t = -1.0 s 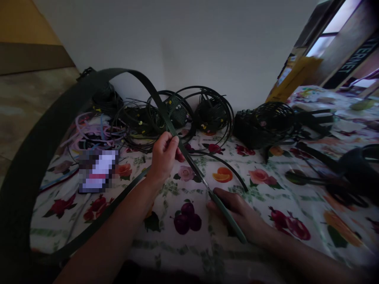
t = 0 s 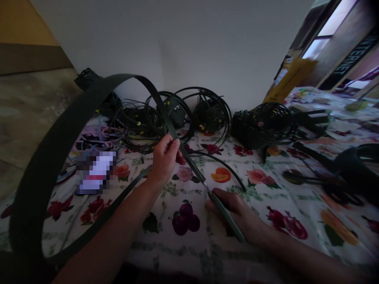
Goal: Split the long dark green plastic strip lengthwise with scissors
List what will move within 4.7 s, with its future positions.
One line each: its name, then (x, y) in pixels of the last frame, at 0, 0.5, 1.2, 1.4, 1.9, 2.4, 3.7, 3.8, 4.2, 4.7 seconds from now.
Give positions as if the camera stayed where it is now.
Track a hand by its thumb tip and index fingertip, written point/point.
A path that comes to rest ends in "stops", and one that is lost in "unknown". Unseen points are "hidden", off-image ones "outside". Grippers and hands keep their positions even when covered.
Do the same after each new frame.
long dark green plastic strip: (131, 76) (120, 81) (119, 79) (119, 78) (134, 81) (127, 78) (120, 85) (121, 84) (131, 92) (130, 91)
left hand: (183, 141)/(177, 150) (172, 131)/(167, 143) (174, 135)/(170, 147) (175, 136)/(169, 147) (179, 138)/(174, 150) (178, 138)/(174, 150) (178, 136)/(171, 147) (177, 137)/(172, 147) (180, 139)/(174, 149) (181, 139)/(173, 149)

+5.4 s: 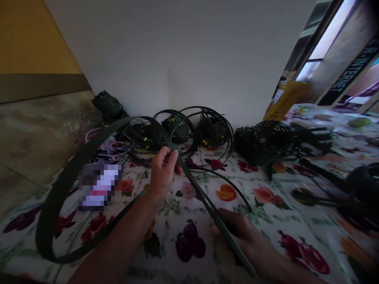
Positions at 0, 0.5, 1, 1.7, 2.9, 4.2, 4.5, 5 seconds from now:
left hand: (180, 151)/(172, 162) (179, 151)/(173, 162) (179, 151)/(173, 162) (179, 151)/(173, 162) (187, 155)/(180, 167) (179, 150)/(174, 159) stops

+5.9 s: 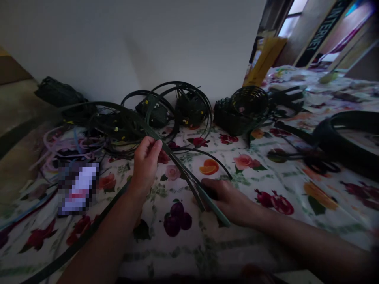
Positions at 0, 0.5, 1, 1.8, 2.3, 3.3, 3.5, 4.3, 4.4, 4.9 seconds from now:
long dark green plastic strip: (89, 103) (94, 99) (108, 92) (110, 83) (126, 83) (118, 84) (116, 89) (97, 84) (90, 86) (96, 93)
green-handled cutting tool: (208, 200) (211, 194) (210, 190) (210, 194) (215, 203) (212, 197) (211, 189) (213, 183) (211, 185) (211, 186)
left hand: (163, 142)/(160, 149) (170, 145)/(165, 149) (179, 151)/(173, 153) (180, 151)/(174, 151) (183, 153)/(177, 151) (179, 151)/(174, 153) (177, 150)/(171, 153) (173, 147)/(168, 152) stops
right hand: (197, 199)/(208, 201) (199, 191)/(202, 185) (203, 188)/(192, 175) (211, 172)/(204, 165) (208, 184)/(206, 183) (217, 200)/(205, 193) (217, 203)/(202, 196) (204, 188)/(199, 187) (203, 189)/(203, 186) (205, 184)/(199, 175)

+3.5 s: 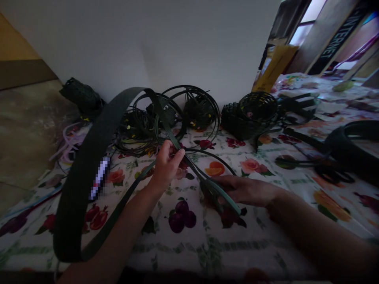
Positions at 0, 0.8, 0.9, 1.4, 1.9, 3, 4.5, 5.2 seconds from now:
long dark green plastic strip: (136, 91) (122, 86) (116, 87) (120, 94) (122, 96) (88, 99) (95, 100) (101, 105)
green-handled cutting tool: (218, 189) (220, 183) (218, 186) (218, 186) (217, 187) (224, 194) stops
right hand: (223, 203)/(208, 196) (211, 187)/(206, 187) (210, 188)/(210, 186) (212, 183)/(207, 175) (210, 185)/(207, 178) (210, 194)/(212, 198) (201, 195)/(214, 200) (201, 195)/(216, 202)

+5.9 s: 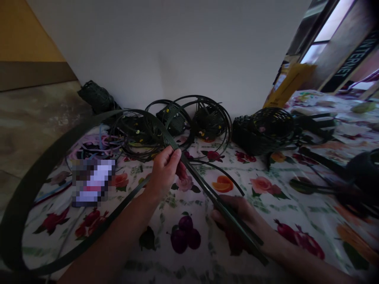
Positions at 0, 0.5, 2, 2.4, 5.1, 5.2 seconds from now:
long dark green plastic strip: (118, 112) (113, 115) (121, 117) stops
left hand: (184, 150)/(180, 161) (176, 145)/(174, 157) (181, 148)/(178, 159) stops

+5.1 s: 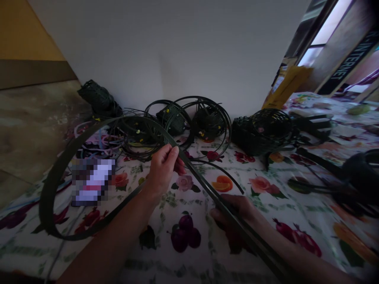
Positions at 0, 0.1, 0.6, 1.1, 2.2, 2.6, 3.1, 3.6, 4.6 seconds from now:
long dark green plastic strip: (127, 117) (126, 118) (126, 123) (126, 118) (129, 118) (122, 124) (128, 121) (125, 122) (128, 118)
left hand: (182, 148)/(178, 159) (182, 147)/(178, 159) (177, 144)/(172, 154) (177, 145)/(172, 155) (183, 148)/(178, 159) (175, 143)/(172, 150) (179, 146)/(177, 155) (175, 142)/(173, 150) (176, 145)/(174, 152)

